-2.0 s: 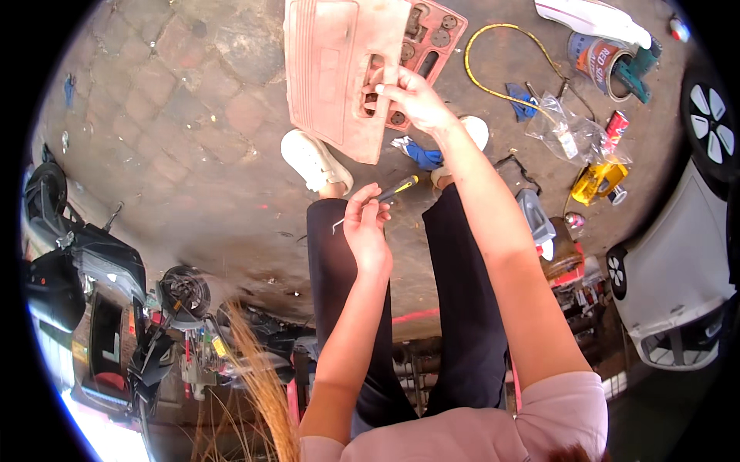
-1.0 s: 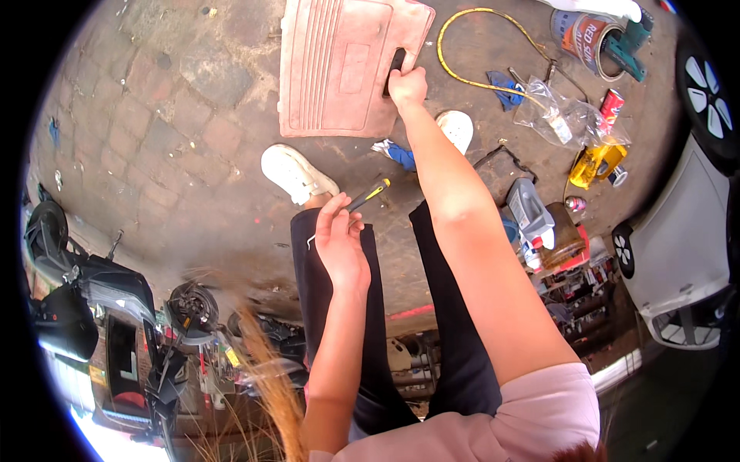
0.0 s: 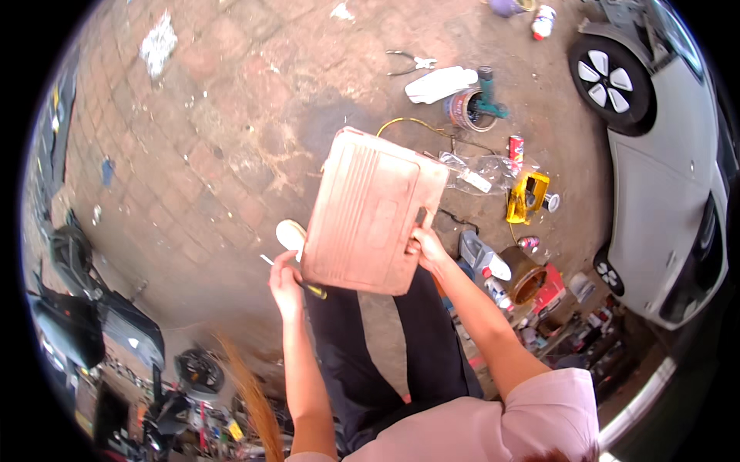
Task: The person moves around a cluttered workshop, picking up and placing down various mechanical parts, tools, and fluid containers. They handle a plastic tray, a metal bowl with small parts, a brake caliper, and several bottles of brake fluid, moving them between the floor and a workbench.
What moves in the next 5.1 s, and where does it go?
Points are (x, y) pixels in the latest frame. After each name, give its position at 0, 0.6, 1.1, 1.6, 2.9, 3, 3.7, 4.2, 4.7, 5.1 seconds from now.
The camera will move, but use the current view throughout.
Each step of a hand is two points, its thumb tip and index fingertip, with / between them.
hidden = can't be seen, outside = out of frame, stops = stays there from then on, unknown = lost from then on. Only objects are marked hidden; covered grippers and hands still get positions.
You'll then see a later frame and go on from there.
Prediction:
faded red plastic tool case: (372, 213) (430, 306) (440, 292) (417, 300) (443, 226) (441, 219) (442, 219) (443, 208) (459, 282) (447, 397)
hook pick with yellow-black handle: (301, 283) (327, 318) (395, 231) (427, 141) hidden hidden hidden (338, 79) (301, 173) (457, 243)
silver locking pliers: hidden hidden hidden hidden (359, 94) (372, 71) (400, 55) (396, 50) (380, 111) (544, 217)
black-handled pliers: (413, 62) (413, 62) (413, 62) (413, 62) (413, 62) (413, 62) (412, 58) (403, 61) (397, 142) (534, 246)
left hand: (288, 268)/(294, 253) (362, 332)/(339, 317) (427, 223)/(407, 225) (432, 147)/(435, 146) (331, 109)/(326, 105) (346, 91)/(341, 86) (386, 75)/(381, 66) (373, 69)/(358, 67) (350, 133)/(331, 147) (500, 221)/(484, 223)
right hand: (409, 234)/(412, 232) (459, 331)/(465, 332) (441, 336)/(444, 336) (420, 337)/(419, 333) (446, 257)/(446, 253) (446, 251)/(445, 248) (453, 252)/(455, 249) (448, 248)/(449, 247) (451, 330)/(452, 336) (423, 425)/(425, 427)

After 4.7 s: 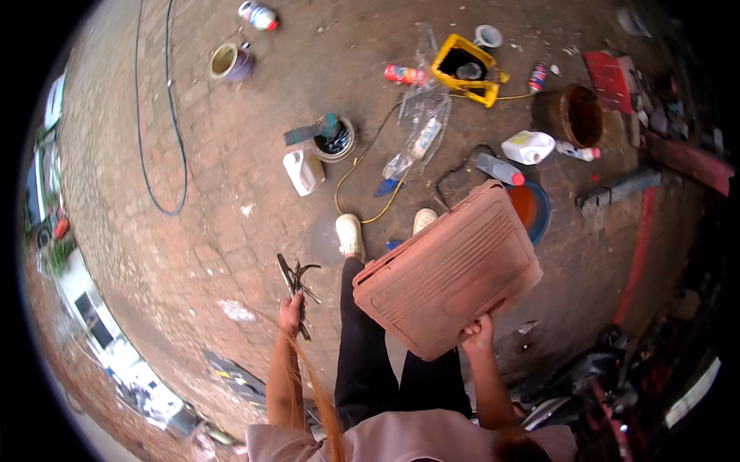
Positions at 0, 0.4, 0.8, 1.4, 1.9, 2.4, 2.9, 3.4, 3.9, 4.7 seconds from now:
faded red plastic tool case: (449, 270) (534, 382) (536, 414) (555, 418) (614, 392) (652, 361) (680, 329) (693, 314) (708, 285) (718, 257)
hook pick with yellow-black handle: (302, 328) (315, 339) (377, 339) (551, 335) (635, 307) (667, 292) (685, 270) (703, 256) (712, 235) (722, 214)
silver locking pliers: (286, 277) (325, 257) (424, 259) (593, 294) (654, 271) (681, 272) (695, 250) (710, 242) (717, 223) (725, 206)
black-handled pliers: (303, 280) (363, 303) (462, 309) (592, 323) (657, 300) (683, 287) (698, 263) (712, 255) (718, 234) (727, 215)
left hand: (298, 289)/(302, 302) (334, 290)/(330, 301) (416, 289)/(405, 299) (585, 299)/(578, 308) (647, 283)/(640, 285) (677, 279)/(673, 280) (691, 257)/(688, 260) (707, 248)/(706, 249) (715, 227)/(714, 229) (724, 210)/(723, 211)
right hand: (478, 309)/(478, 316) (513, 398)/(513, 400) (498, 424)/(499, 427) (527, 427)/(527, 430) (589, 401)/(588, 403) (634, 368)/(634, 371) (666, 337)/(666, 340) (682, 322)/(682, 325) (699, 290)/(699, 292) (712, 262)/(712, 263)

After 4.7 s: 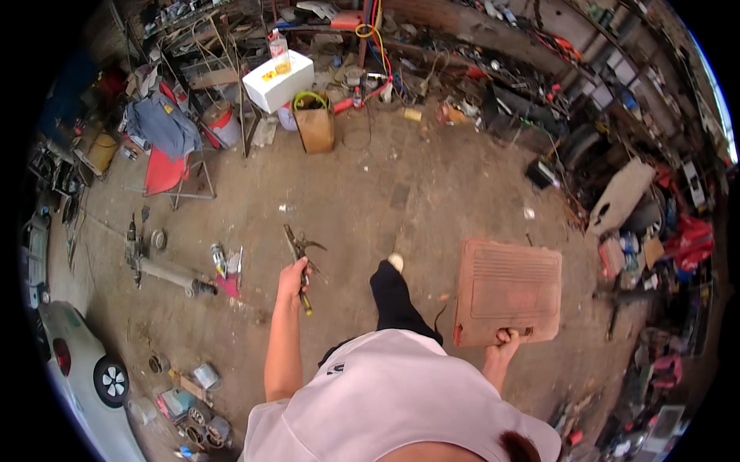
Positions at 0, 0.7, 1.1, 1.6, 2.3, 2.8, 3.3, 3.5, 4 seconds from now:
faded red plastic tool case: (509, 292) (450, 74) (400, 40) (342, 23) (343, 27) (347, 31) (342, 18) stops
hook pick with yellow-black handle: (305, 301) (308, 154) (320, 91) (329, 56) (325, 50) (326, 48) (335, 38) (347, 36) (386, 50)
silver locking pliers: (293, 245) (291, 127) (301, 74) (308, 58) (306, 60) (309, 58) (323, 40) (338, 33) (394, 47)
black-handled pliers: (308, 249) (302, 129) (310, 75) (317, 58) (313, 59) (316, 57) (329, 40) (347, 35) (401, 54)
left hand: (303, 260)/(305, 270) (303, 133)/(306, 138) (313, 78)/(316, 83) (320, 57)/(322, 59) (318, 56)/(320, 57) (320, 54)/(322, 55) (331, 40)/(332, 42) (347, 35)/(348, 37) (392, 43)/(393, 49)
right hand: (510, 326)/(511, 332) (472, 103)/(474, 101) (423, 56)/(425, 53) (361, 33)/(364, 33) (360, 30)/(362, 30) (363, 26)/(365, 28) (328, 46)/(323, 56) (347, 43)/(339, 51) (398, 49)/(399, 52)

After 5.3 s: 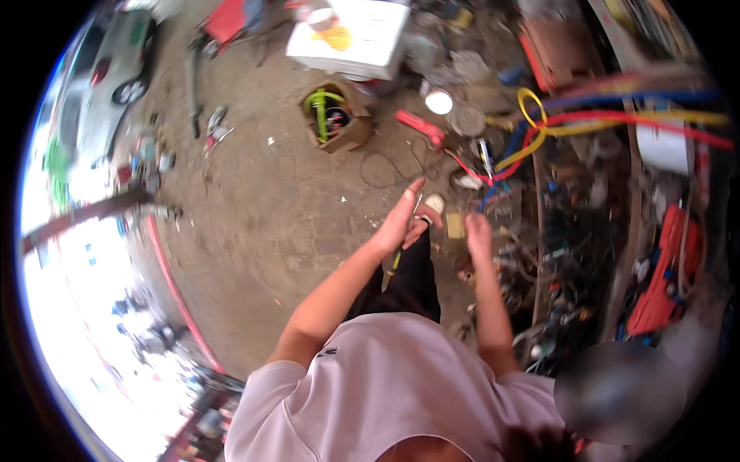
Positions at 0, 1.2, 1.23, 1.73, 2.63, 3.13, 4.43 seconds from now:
hook pick with yellow-black handle: (400, 248) (186, 310) (184, 314) (173, 350) (152, 355) (149, 356) (157, 373)
left hand: (411, 189)/(423, 183) (183, 313)/(186, 304) (181, 317)/(183, 309) (177, 352)/(179, 349) (156, 357)/(157, 357) (152, 358)/(152, 358) (156, 371)/(157, 372)
right hand: (471, 217)/(468, 219) (188, 311)/(188, 309) (185, 313)/(184, 311) (162, 343)/(161, 340) (145, 350)/(145, 349) (143, 350)/(143, 350) (139, 355)/(138, 353)

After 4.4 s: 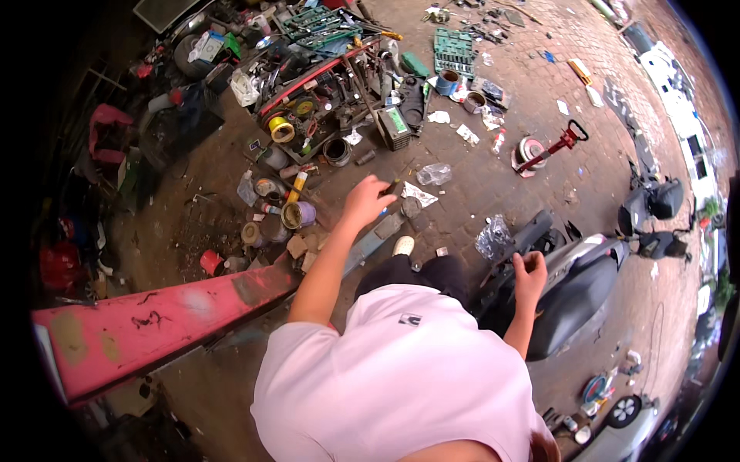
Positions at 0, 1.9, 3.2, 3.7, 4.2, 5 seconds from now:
left hand: (394, 203)/(386, 193) (377, 48)/(375, 57) (447, 83)/(446, 85) (460, 70)/(462, 70) (472, 68)/(475, 71) (467, 122)/(469, 127)
right hand: (516, 256)/(523, 264) (547, 74)/(548, 73) (573, 119)/(573, 119) (571, 113)/(571, 114) (564, 84)/(564, 85) (532, 120)/(530, 122)

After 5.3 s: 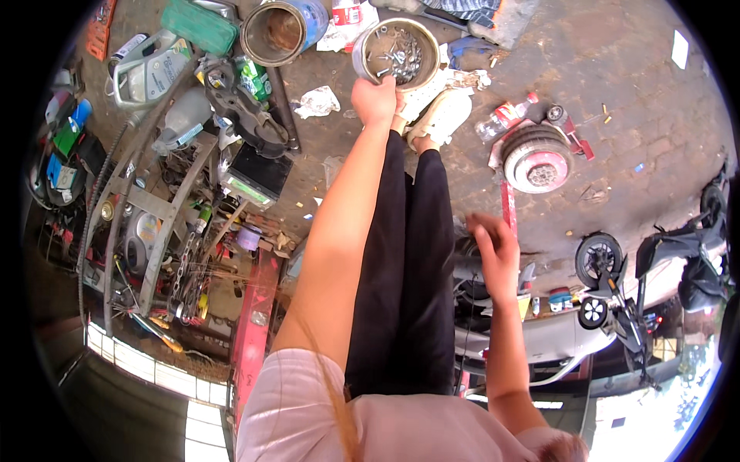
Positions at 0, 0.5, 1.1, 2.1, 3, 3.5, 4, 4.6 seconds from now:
metal can of bolts: (397, 54) (462, 106) (517, 152) (524, 180) (335, 117) (305, 77) stops
gray plastic tool case: (480, 16) (480, 16) (480, 16) (480, 16) (480, 16) (480, 16) outside (451, 17)
blue-gray knit work gloves: (468, 8) (468, 8) (468, 8) (468, 8) (468, 8) (468, 8) outside (548, 151)
left hand: (390, 80)/(387, 87) (429, 139)/(427, 137) (456, 193)/(435, 156) (486, 223)/(476, 189) (355, 120)/(349, 122) (371, 73)/(371, 71) (433, 16)/(434, 18) (431, 65)/(431, 63)
right hand: (479, 231)/(478, 216) (490, 136)/(499, 123) (516, 189)/(522, 166) (530, 207)/(544, 166) (473, 173)/(474, 157) (472, 141)/(479, 124) (468, 28)/(470, 9) (546, 171)/(548, 165)

